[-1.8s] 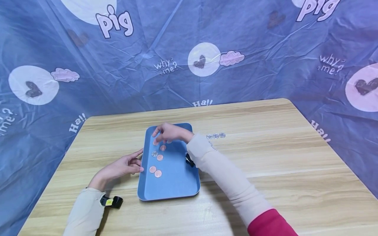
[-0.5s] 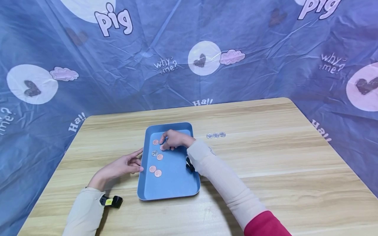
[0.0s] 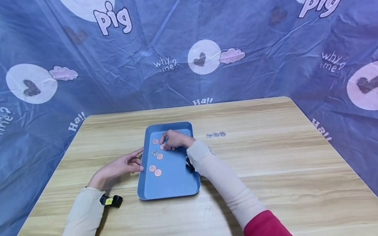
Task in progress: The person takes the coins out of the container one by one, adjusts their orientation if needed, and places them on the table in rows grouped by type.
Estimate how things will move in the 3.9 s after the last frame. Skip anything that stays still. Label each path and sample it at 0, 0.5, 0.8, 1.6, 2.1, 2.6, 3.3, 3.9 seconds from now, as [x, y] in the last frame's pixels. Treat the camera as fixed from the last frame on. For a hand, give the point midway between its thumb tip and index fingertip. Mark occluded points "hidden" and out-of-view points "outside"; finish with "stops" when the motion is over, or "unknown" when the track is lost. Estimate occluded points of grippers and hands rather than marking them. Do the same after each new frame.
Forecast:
copper coin: [162, 147] [162, 147] [162, 147] [162, 147] [161, 147] [158, 141] [167, 135] [190, 132]
right hand: [164, 148] [164, 149] [165, 149] [165, 149] [162, 149] [159, 141] [169, 135] [193, 133]

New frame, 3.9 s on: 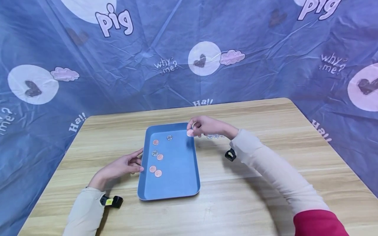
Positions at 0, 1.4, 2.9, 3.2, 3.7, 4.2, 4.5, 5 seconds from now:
copper coin: [190, 133] [213, 147] stops
right hand: [193, 134] [215, 149] [214, 146] [207, 140] [187, 138] [166, 143] [158, 145] [151, 150]

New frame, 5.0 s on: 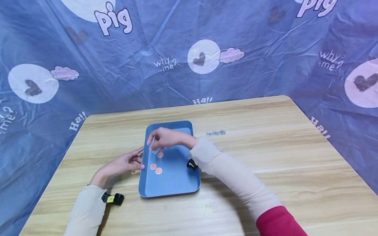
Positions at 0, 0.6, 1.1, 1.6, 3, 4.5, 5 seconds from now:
right hand: [151, 148] [151, 151] [154, 152] [155, 153] [158, 155] [157, 151] [156, 150]

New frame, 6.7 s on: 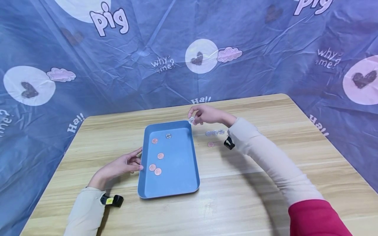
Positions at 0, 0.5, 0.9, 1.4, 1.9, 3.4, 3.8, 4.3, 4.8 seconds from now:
silver coin: [192, 121] [211, 118] [220, 121] [225, 125] [228, 129] stops
right hand: [195, 121] [214, 117] [225, 122] [229, 127] [232, 130] [233, 132] [235, 125] [225, 119] [207, 121]

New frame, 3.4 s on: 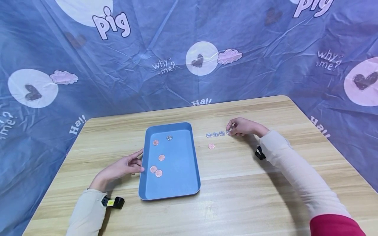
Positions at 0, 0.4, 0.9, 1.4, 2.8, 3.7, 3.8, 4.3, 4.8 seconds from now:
right hand: [233, 133] [236, 126] [225, 120] [207, 123] [155, 146] [159, 156] [160, 156] [162, 159] [164, 160]

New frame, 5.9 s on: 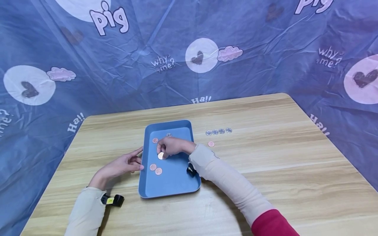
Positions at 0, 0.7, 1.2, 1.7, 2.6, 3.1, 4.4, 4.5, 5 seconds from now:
copper coin: [161, 155] [160, 155] [154, 152] [152, 146] [183, 135] [203, 135] [219, 142] stops
right hand: [164, 158] [162, 158] [155, 153] [153, 147] [187, 136] [207, 136] [223, 144] stops

